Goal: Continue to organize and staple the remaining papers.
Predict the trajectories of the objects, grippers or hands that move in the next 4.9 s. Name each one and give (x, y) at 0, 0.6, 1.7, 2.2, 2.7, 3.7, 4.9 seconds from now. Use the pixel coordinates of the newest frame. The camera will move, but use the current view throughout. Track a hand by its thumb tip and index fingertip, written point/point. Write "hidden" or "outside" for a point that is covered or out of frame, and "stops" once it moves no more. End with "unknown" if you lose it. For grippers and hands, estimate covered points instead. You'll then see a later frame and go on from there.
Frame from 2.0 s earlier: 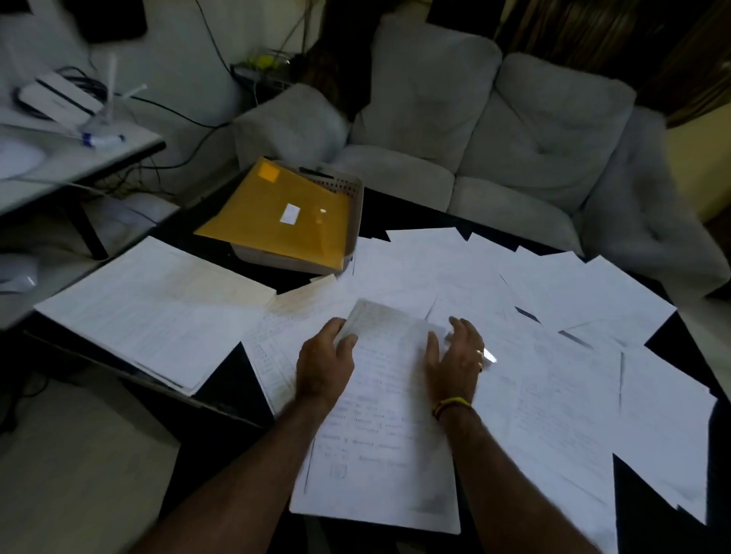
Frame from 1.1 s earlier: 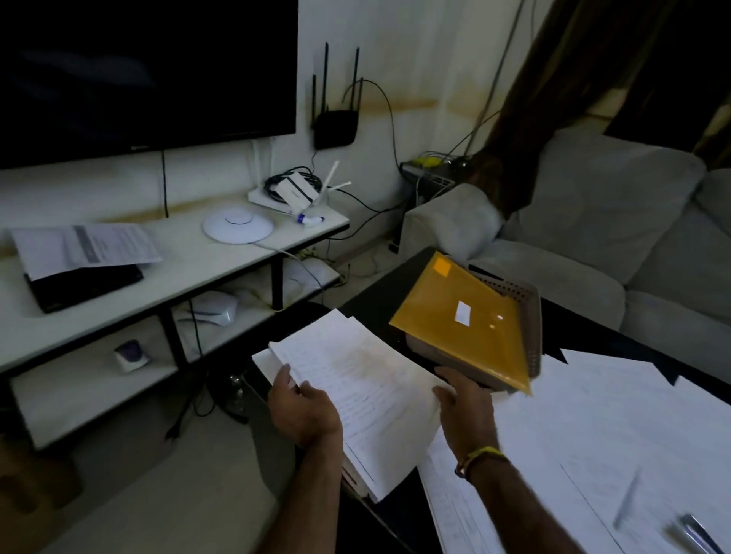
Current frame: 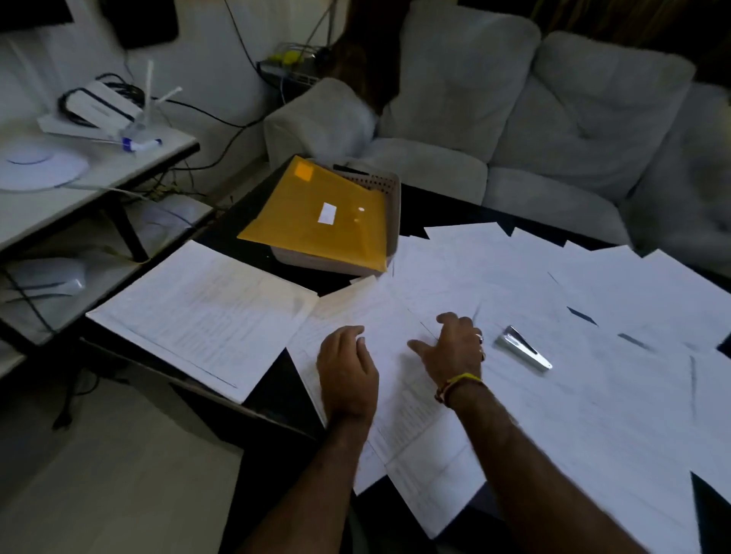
sheaf of white pages with ruled sheet: (428, 445) (429, 442) (529, 408) (567, 451) (566, 444) (473, 460) (551, 333)
white paper sheet: (714, 417) (714, 417) (714, 417) (722, 409) (730, 400) (479, 352) hidden
left hand: (358, 340)/(361, 330) (399, 352)/(374, 328) (508, 359)/(481, 332) (535, 398)/(516, 370) (534, 397)/(514, 366) (430, 351)/(433, 364) (508, 321)/(478, 286)
right hand: (409, 346)/(443, 324) (409, 356)/(462, 322) (625, 353)/(624, 361) unknown

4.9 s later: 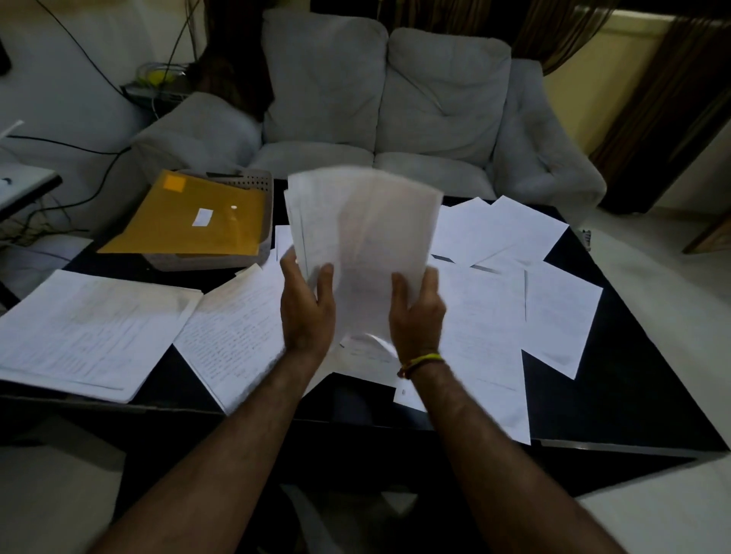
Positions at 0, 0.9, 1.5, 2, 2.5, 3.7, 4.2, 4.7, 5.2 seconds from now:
sheaf of white pages with ruled sheet: (360, 263) (206, 227) (250, 220) (328, 328) (327, 363) (367, 314) (469, 355) (472, 348) (402, 329)
densely handwritten sheet: (234, 337) (280, 368) (382, 224) (401, 230) (356, 302) hidden hidden hidden hidden
white paper sheet: (560, 314) (560, 314) (560, 314) (560, 314) (560, 314) (560, 314) (560, 306) (561, 298) (475, 182)
left hand: (328, 261)/(300, 240) (186, 274)/(187, 277) (220, 263)/(212, 264) (289, 319)/(276, 312) (297, 327)/(298, 328) (339, 301)/(322, 277) (430, 343)/(419, 322) (431, 342)/(421, 323) (360, 322)/(351, 315)
right hand: (398, 274)/(412, 273) (295, 346)/(332, 320) (445, 227)/(442, 233) (467, 272)/(463, 275) (401, 334)/(402, 343) (461, 322)/(461, 326) unknown

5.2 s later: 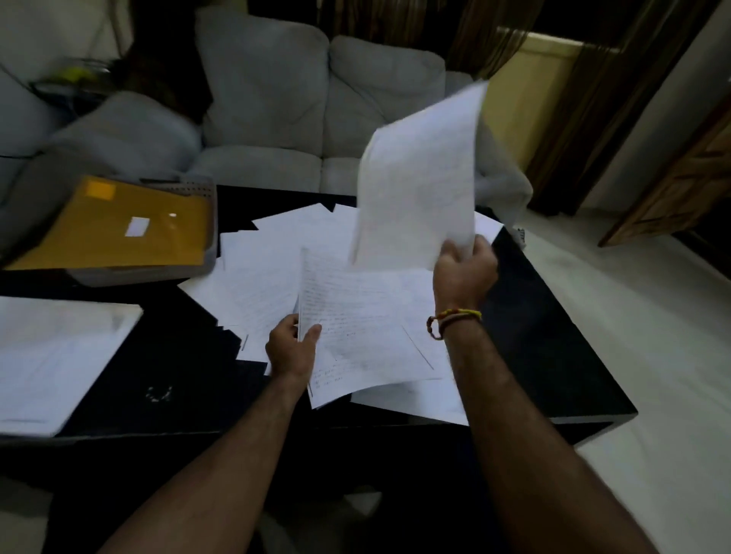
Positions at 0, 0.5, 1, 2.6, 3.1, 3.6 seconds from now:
sheaf of white pages with ruled sheet: (360, 331) (301, 354) (312, 333) (367, 293) (357, 281) (373, 280)
white paper sheet: (420, 188) (317, 327) hidden hidden hidden hidden
white paper sheet: (420, 232) (420, 232) (420, 232) hidden hidden (439, 185)
left hand: (318, 327)/(309, 321) (250, 331)/(259, 345) (257, 347)/(263, 326) (334, 292)/(322, 287) (332, 285)/(322, 284) (335, 285)/(325, 283)
right hand: (448, 245)/(450, 246) (359, 359)/(366, 355) (363, 334)/(379, 341) unknown

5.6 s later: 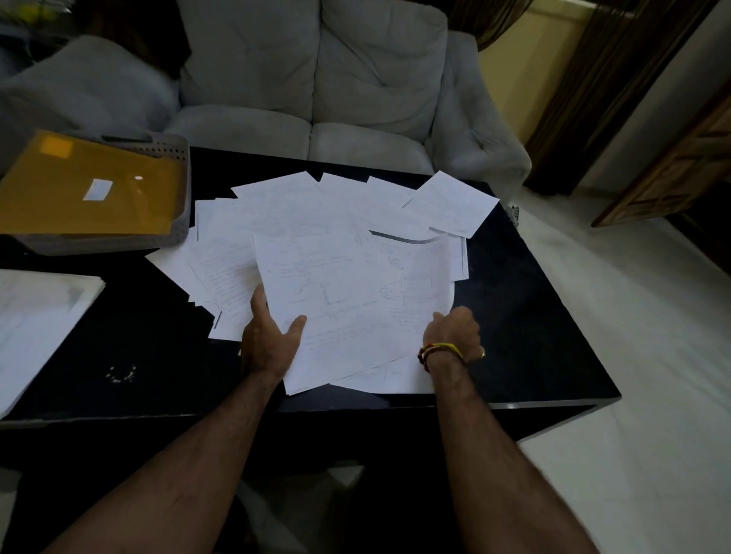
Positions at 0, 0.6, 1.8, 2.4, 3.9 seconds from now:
sheaf of white pages with ruled sheet: (331, 308) (332, 308) (293, 348) (303, 313) (286, 247)
photocopied sheet with dark border: (417, 314) (413, 312) (314, 229) (305, 298) hidden
left hand: (301, 317)/(260, 287) (300, 319)/(260, 286) (281, 312)/(252, 288) (247, 295)/(244, 291) (244, 258)/(235, 258)
right hand: (438, 314)/(452, 315) (436, 310)/(445, 310) (410, 243)/(406, 240) (379, 311)/(377, 311) (319, 268)/(325, 268)

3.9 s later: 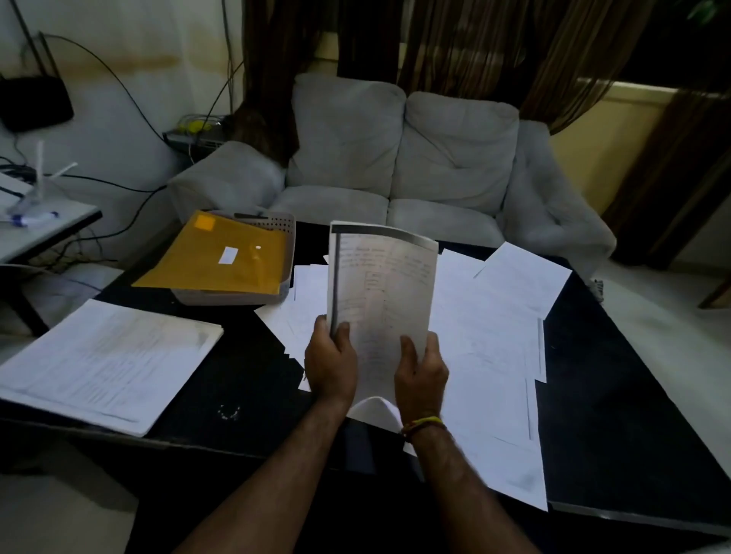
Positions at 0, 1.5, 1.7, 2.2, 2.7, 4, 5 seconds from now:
sheaf of white pages with ruled sheet: (380, 314) (362, 342) (359, 342) (374, 338) (404, 391) (420, 389) (414, 391)
handwritten white sheet: hidden (408, 270) (414, 296) (462, 274) (412, 392) hidden hidden
white sheet with diagram: (491, 383) (491, 383) (491, 383) (491, 383) (491, 383) (522, 364) (549, 262)
left hand: (345, 321)/(336, 320) (320, 341)/(313, 346) (318, 343)/(311, 349) (337, 336)/(332, 339) (371, 376)/(363, 364) (368, 365)/(366, 385) (367, 366)/(363, 374)
right hand: (408, 336)/(414, 336) (447, 306)/(448, 299) (445, 304)/(453, 286) (526, 194)/(516, 205) (462, 336)/(461, 350) (491, 379)/(540, 393) (548, 274)/(546, 282)

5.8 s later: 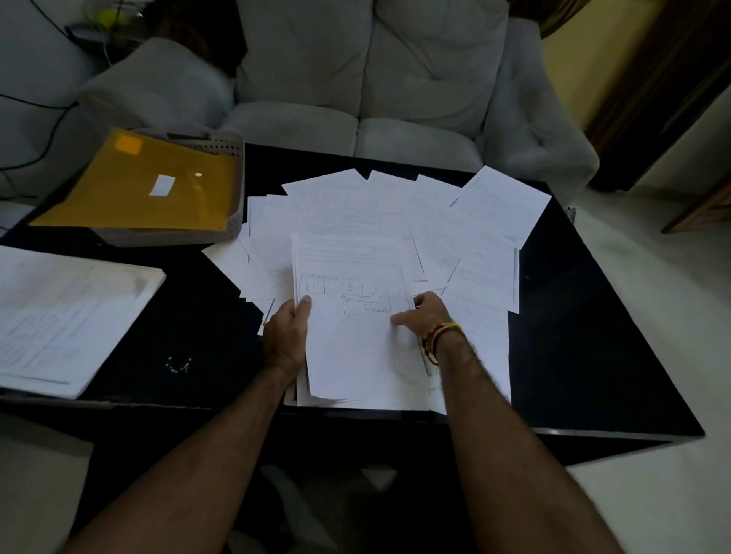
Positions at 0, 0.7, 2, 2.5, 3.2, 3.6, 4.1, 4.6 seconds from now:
sheaf of white pages with ruled sheet: (354, 326) (383, 196) (341, 203) (337, 252) (410, 321) (409, 328) (391, 360) (311, 334)
white sheet with margin line: (480, 354) (480, 354) (480, 354) (480, 354) (474, 346) (510, 328) (416, 237) (372, 343)
left hand: (308, 303)/(311, 309) (320, 219)/(309, 201) (307, 213)/(284, 207) (309, 246)/(288, 237) (381, 302)/(365, 290) (380, 303)/(366, 292) (351, 296)/(337, 289) (296, 299)/(300, 297)
right hand: (392, 319)/(412, 305) (428, 202)/(437, 202) (368, 213)/(380, 225) (395, 232)/(398, 241) (483, 324)/(500, 326) (547, 283)/(565, 277) (465, 196)/(471, 208) (405, 327)/(415, 335)

